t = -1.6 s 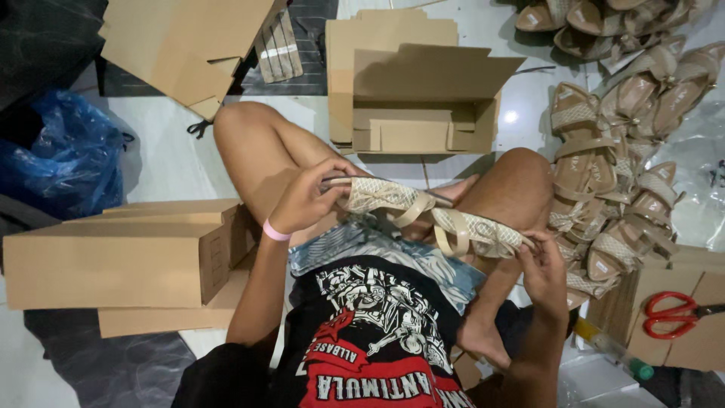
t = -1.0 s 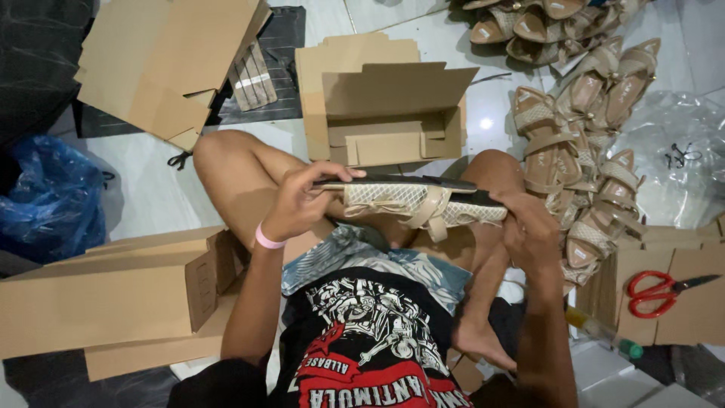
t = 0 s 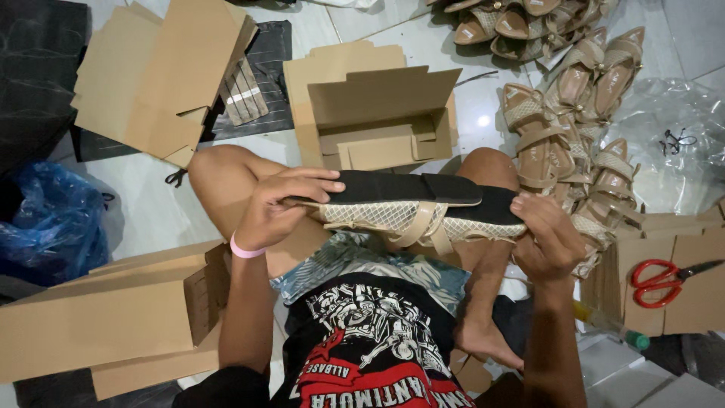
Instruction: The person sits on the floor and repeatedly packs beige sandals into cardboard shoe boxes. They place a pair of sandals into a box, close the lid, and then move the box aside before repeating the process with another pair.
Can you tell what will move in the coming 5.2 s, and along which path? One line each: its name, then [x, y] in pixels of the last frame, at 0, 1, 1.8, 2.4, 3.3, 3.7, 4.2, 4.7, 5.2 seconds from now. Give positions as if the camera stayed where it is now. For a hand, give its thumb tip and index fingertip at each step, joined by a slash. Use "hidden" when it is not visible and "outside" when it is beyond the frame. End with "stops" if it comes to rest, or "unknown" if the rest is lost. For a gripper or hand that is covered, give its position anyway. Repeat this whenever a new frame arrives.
beige woven sandal: [383, 201] [367, 175] [331, 165] [366, 134] [341, 125] stops
beige woven sandal: [470, 220] [428, 211] [459, 207] [504, 201] [408, 224] [392, 199] [396, 201] [397, 208] [401, 208]
left hand: [302, 207]/[322, 200] [323, 154]/[320, 145] [300, 148]/[314, 139] [341, 150]/[331, 118] [355, 217]/[367, 215] [327, 193]/[345, 190] [362, 212]/[357, 175] [349, 199]/[353, 179] [346, 205]/[359, 199]
right hand: [528, 213]/[520, 205] [456, 223]/[453, 229] [498, 226]/[491, 230] [522, 230]/[508, 237] [460, 211]/[449, 207] [456, 178]/[440, 177] [444, 186]/[433, 179] [458, 186]/[443, 182] [454, 203]/[447, 184]

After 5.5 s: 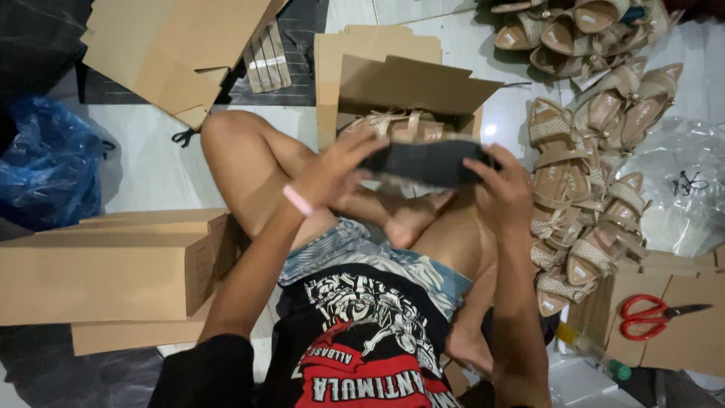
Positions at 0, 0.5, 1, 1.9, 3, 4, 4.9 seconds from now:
beige woven sandal: [428, 163] [400, 136] [400, 137] [398, 115] [375, 103] hidden hidden
cardboard shoe box: [410, 111] [410, 111] [408, 115] [412, 94] [396, 111] [413, 108] [412, 105]
left hand: [365, 176]/[382, 141] [350, 146]/[356, 128] [337, 133]/[335, 113] [356, 120]/[347, 87] [355, 124]/[339, 75] [364, 149]/[376, 126] [370, 150]/[375, 129]
right hand: [484, 184]/[468, 164] [445, 149]/[437, 135] [461, 149]/[469, 126] [445, 140]/[444, 105] [395, 92]/[394, 53] [436, 153]/[423, 127] [433, 151]/[429, 131]

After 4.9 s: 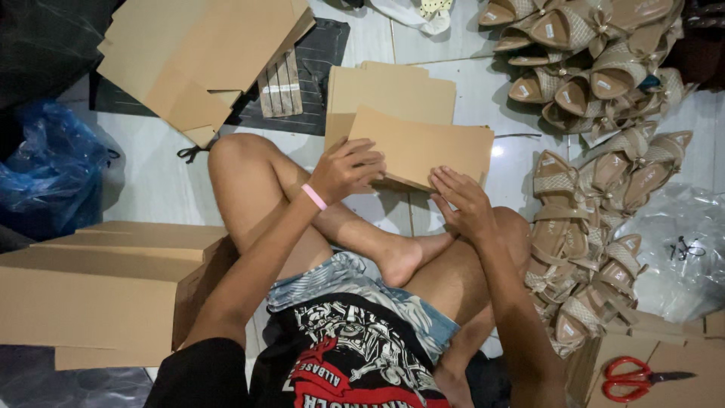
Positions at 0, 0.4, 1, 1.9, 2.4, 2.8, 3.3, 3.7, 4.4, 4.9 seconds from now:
cardboard shoe box: [419, 153] [419, 153] [417, 154] [70, 328] [141, 327] [149, 317] [108, 357] stops
cardboard shoe box: [391, 91] [391, 91] [391, 91] [391, 91] [391, 91] [391, 91] [405, 150] [413, 160] [418, 174] [421, 190]
left hand: [373, 186]/[381, 167] [374, 183]/[380, 167] [372, 186]/[382, 165] [121, 370]/[50, 378] [149, 361]/[132, 354] [159, 346]/[143, 344] [362, 164]/[330, 121] [372, 181]/[370, 160] [369, 186]/[345, 155] [376, 186]/[388, 167]
right hand: [436, 194]/[434, 176] [435, 192]/[431, 179] [446, 200]/[428, 178] [280, 271]/[264, 189] [201, 313]/[163, 241] [213, 312]/[177, 243] [463, 161]/[498, 150] [459, 168]/[506, 152] [452, 208]/[464, 195] [437, 186]/[458, 175]

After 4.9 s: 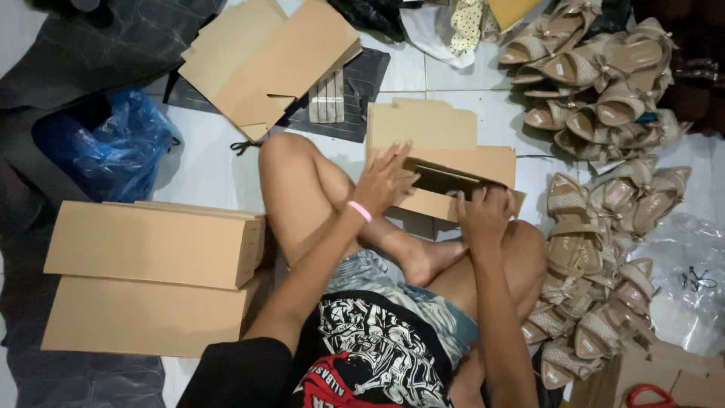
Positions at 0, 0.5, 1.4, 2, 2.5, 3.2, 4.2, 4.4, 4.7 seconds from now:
cardboard shoe box: [447, 190] [445, 186] [457, 187] [458, 175] [468, 168] stops
beige woven sandal: [569, 221] [569, 221] [569, 221] [569, 221] [569, 221] [563, 204] [431, 218] [434, 221] [437, 224]
beige woven sandal: hidden hidden [569, 276] [569, 276] [561, 276] [578, 274] [536, 306] stops
left hand: [404, 189]/[417, 171] [405, 184]/[412, 179] [408, 173]/[407, 159] [407, 118]/[391, 123] [360, 151]/[360, 143] [404, 192]/[407, 179] [443, 191]/[452, 208] [444, 197]/[455, 213] [443, 201]/[459, 215]
right hand: [460, 193]/[480, 183] [469, 212]/[473, 200] [474, 195]/[496, 179] [465, 223]/[484, 193] [537, 290]/[543, 289] [585, 299]/[589, 286] [532, 324]/[565, 318] [526, 327]/[564, 324] [525, 323]/[564, 325]

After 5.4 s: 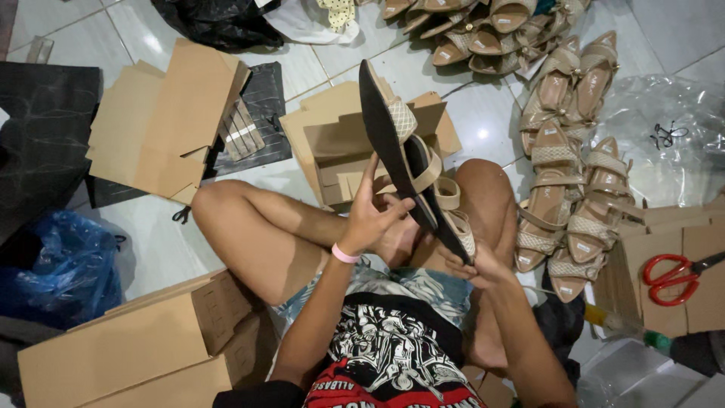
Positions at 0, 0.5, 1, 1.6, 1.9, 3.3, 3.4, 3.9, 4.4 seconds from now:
beige woven sandal: [397, 138] [364, 188] [376, 166] stops
beige woven sandal: [450, 221] [452, 220] [518, 179] [445, 192] [437, 229] [427, 222] [421, 205] [385, 158] [386, 165]
left hand: [410, 203]/[378, 150] [289, 171]/[321, 147] [333, 175]/[336, 165] [346, 173]/[355, 159] [398, 234]/[395, 211] [393, 259]/[394, 226] [390, 253]/[385, 211] [350, 188]/[346, 152] [349, 198]/[346, 182]
right hand: [453, 238]/[438, 241] [494, 218]/[481, 210] [565, 196]/[555, 193] [500, 206]/[493, 190] [482, 231]/[476, 210] [484, 223]/[477, 211] [481, 214]/[473, 201] [434, 165]/[424, 146] [426, 173]/[427, 158]

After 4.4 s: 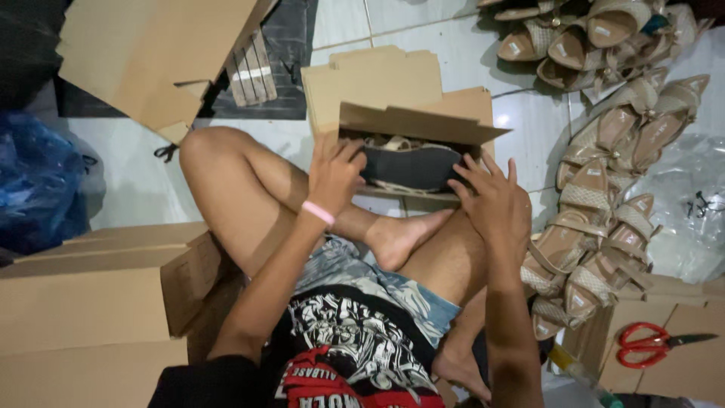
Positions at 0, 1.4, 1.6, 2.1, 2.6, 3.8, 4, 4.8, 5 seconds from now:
cardboard shoe box: [413, 147] [404, 132] [403, 130] [392, 139] [390, 153] [363, 157] [253, 196] [15, 366] [15, 366]
beige woven sandal: [410, 168] [396, 147] [396, 147] [396, 147] hidden hidden hidden hidden hidden
left hand: [358, 183]/[359, 165] [348, 167]/[333, 113] [352, 153]/[339, 114] [355, 152]/[341, 112] [349, 148]/[353, 122] [369, 186]/[343, 160] [329, 187]/[269, 177] [51, 354]/outside [314, 219]/[324, 198]
right hand: [449, 182]/[455, 166] [456, 167]/[460, 131] [445, 163]/[459, 129] [402, 92]/[421, 28] [416, 171]/[403, 142] [399, 168]/[410, 95] [341, 221]/[340, 143] [393, 147]/[391, 131] [391, 157]/[390, 142]

